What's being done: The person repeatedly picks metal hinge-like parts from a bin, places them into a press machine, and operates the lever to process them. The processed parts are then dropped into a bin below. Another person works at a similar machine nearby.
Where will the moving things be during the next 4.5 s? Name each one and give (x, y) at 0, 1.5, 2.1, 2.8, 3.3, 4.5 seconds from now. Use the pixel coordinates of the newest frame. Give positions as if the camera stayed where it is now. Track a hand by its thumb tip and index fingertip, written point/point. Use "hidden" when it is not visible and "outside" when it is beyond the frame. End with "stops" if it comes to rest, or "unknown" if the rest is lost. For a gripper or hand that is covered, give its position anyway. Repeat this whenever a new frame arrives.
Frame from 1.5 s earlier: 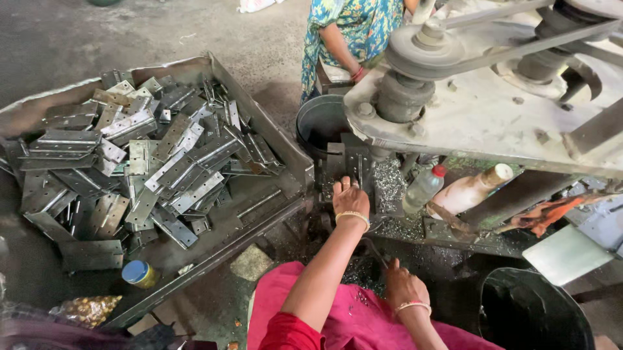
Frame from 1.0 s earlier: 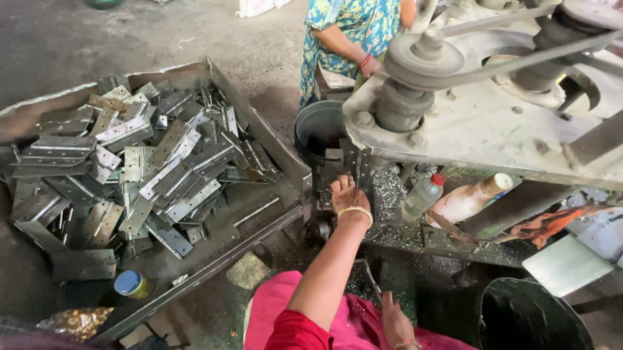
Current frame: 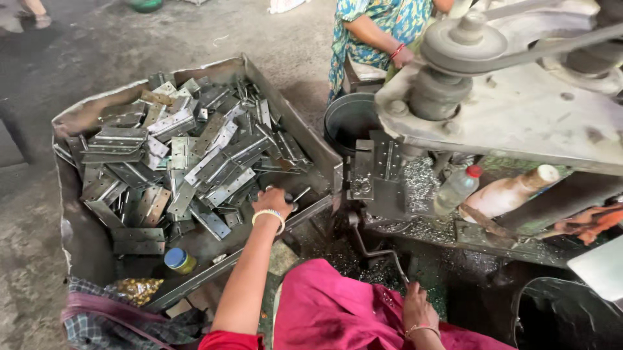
bent metal press lever: (387, 254) (395, 271) (394, 259) (395, 256) (396, 255) (403, 259)
steel hinge: (295, 198) (372, 193) (373, 177) (377, 169) (380, 188) (387, 194)
left hand: (297, 210)/(288, 198) (376, 222)/(374, 210) (376, 209)/(374, 202) (375, 200)/(374, 195) (382, 216)/(374, 200) (387, 224)/(390, 213)
right hand: (414, 296)/(416, 292) (420, 309)/(422, 298) (413, 297)/(417, 284) (414, 298)/(419, 283) (413, 283)/(418, 278) (418, 284)/(421, 281)

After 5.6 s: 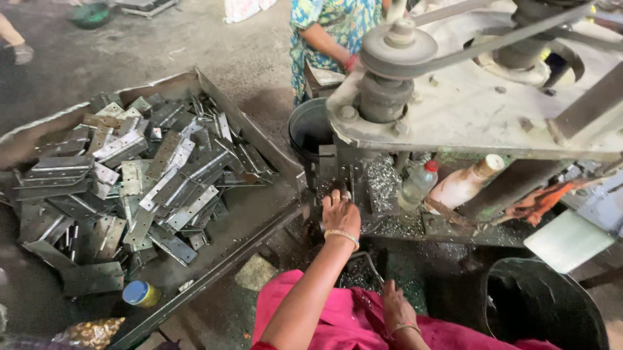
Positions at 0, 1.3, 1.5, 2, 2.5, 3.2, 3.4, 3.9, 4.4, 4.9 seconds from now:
steel hinge: (349, 182) (349, 184) (348, 168) stops
steel hinge: hidden hidden hidden hidden (253, 168) (260, 195) (266, 189) (259, 209) (357, 202) (347, 199)
left hand: (349, 211)/(348, 212) (346, 210)/(346, 198) (345, 201)/(343, 192) (305, 219)/(298, 209) (267, 182)/(261, 171) (269, 211)/(260, 197) (276, 205)/(266, 198) (264, 217)/(257, 206) (363, 232)/(365, 214) (349, 221)/(348, 218)
right hand: (388, 291)/(390, 287) (385, 296)/(387, 292) (387, 292)/(390, 283) (382, 286)/(386, 276) (380, 285)/(383, 278) (392, 293)/(394, 284) (393, 292)/(395, 286) (393, 289)/(393, 286) (399, 284)/(399, 277) (394, 292)/(396, 291)

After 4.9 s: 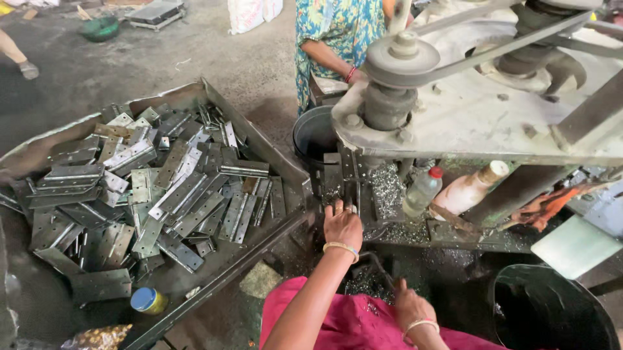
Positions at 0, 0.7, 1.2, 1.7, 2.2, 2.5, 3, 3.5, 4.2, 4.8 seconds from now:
steel hinge: (351, 194) (349, 177) (352, 168) (365, 186) (357, 202) (358, 192) (354, 190) (357, 186) (355, 168) (356, 172)
left hand: (354, 216)/(353, 213) (355, 199)/(352, 191) (355, 191)/(352, 182) (374, 216)/(380, 204) (363, 227)/(359, 220) (359, 214)/(358, 209) (356, 218)/(355, 215) (356, 206)/(355, 206) (357, 189)/(353, 186) (247, 228)/(244, 222)
right hand: (403, 286)/(404, 285) (400, 289)/(404, 283) (403, 293)/(404, 288) (408, 281)/(410, 273) (404, 274)/(408, 275) (400, 289)/(406, 283) (398, 287)/(401, 280) (398, 295)/(402, 286) (392, 293)/(397, 285) (391, 294)/(397, 283)

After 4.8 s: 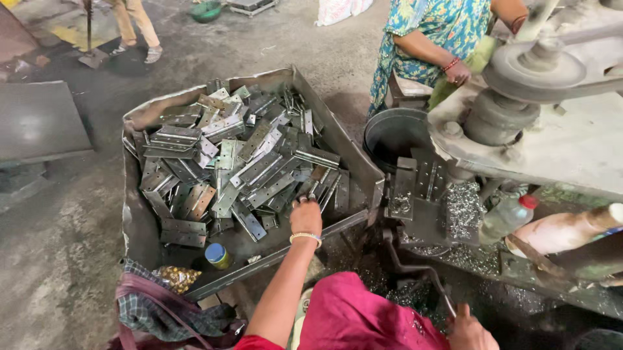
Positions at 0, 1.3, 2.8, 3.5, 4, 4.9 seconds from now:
bent metal press lever: (424, 271) (437, 243) (436, 274) (438, 272) (449, 259) (453, 267)
steel hinge: (307, 192) (437, 201) (429, 178) (434, 172) (440, 186) (433, 190)
left hand: (312, 205)/(310, 199) (431, 212)/(438, 201) (431, 206)/(430, 192) (429, 198)/(428, 184) (444, 216)/(433, 197) (435, 218)/(434, 210)
right hand: (442, 308)/(451, 300) (473, 248)/(477, 232) (464, 311)/(465, 305) (459, 314)/(463, 304) (471, 292)/(475, 280) (470, 290)/(475, 285)

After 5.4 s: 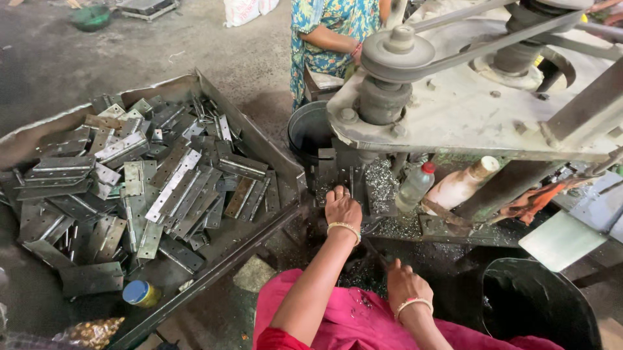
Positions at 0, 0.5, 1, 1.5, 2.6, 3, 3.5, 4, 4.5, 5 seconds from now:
bent metal press lever: (376, 253) (374, 258) (371, 258) (370, 246) (361, 254) (359, 252) (381, 251) (372, 257) (368, 257) (371, 261)
steel hinge: (350, 182) (352, 181) (354, 174) (348, 154) (348, 161) (348, 161) (348, 161) (348, 161) hidden hidden
rust-stained steel hinge: (245, 198) (245, 198) (245, 198) (245, 198) (237, 214) (297, 213) (351, 193) (344, 183) (343, 172) (344, 165)
left hand: (352, 214)/(350, 214) (356, 210)/(353, 208) (355, 203)/(353, 198) (350, 191)/(348, 183) (249, 225)/(246, 217) (287, 222)/(284, 212) (355, 221)/(352, 213) (348, 213)/(346, 208) (348, 206)/(348, 195) (346, 203)/(345, 183)

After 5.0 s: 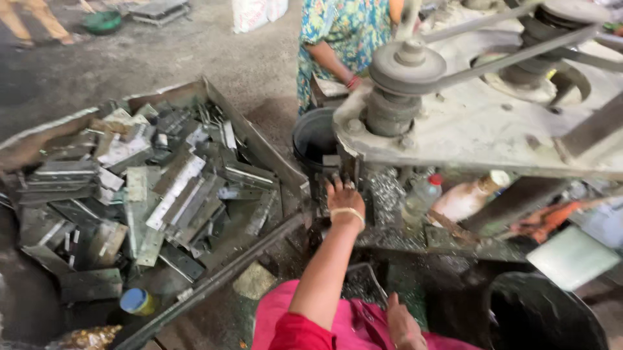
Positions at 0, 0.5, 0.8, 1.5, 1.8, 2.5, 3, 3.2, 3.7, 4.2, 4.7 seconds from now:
bent metal press lever: (371, 271) (384, 258) (385, 257) (367, 274) (370, 263) (368, 271) (368, 267) (368, 276) (362, 265) (397, 260) (397, 260)
rust-stained steel hinge: (349, 175) (367, 192) (360, 196) (349, 199) (351, 194) (351, 190) (350, 174) (345, 179) (351, 179) stops
steel hinge: (267, 211) (267, 211) (267, 211) (267, 211) (267, 211) (267, 211) (267, 211) (267, 211) (267, 211) (275, 215) (351, 229)
left hand: (349, 212)/(347, 192) (368, 222)/(374, 212) (367, 231)/(364, 221) (351, 229)/(349, 223) (348, 227)/(347, 226) (352, 216)/(350, 205) (346, 207)/(344, 201) (349, 206)/(347, 200) (295, 219)/(286, 206) (275, 227)/(272, 211) (338, 230)/(337, 217)
right hand: (392, 301)/(394, 293) (399, 279)/(402, 272) (398, 276)/(400, 270) (387, 304)/(389, 299) (392, 300)/(393, 299) (393, 304)/(394, 299) (393, 301)/(393, 297) (392, 305)/(394, 298) (390, 303)/(390, 296) (338, 274)/(343, 250) (361, 245)/(369, 228)

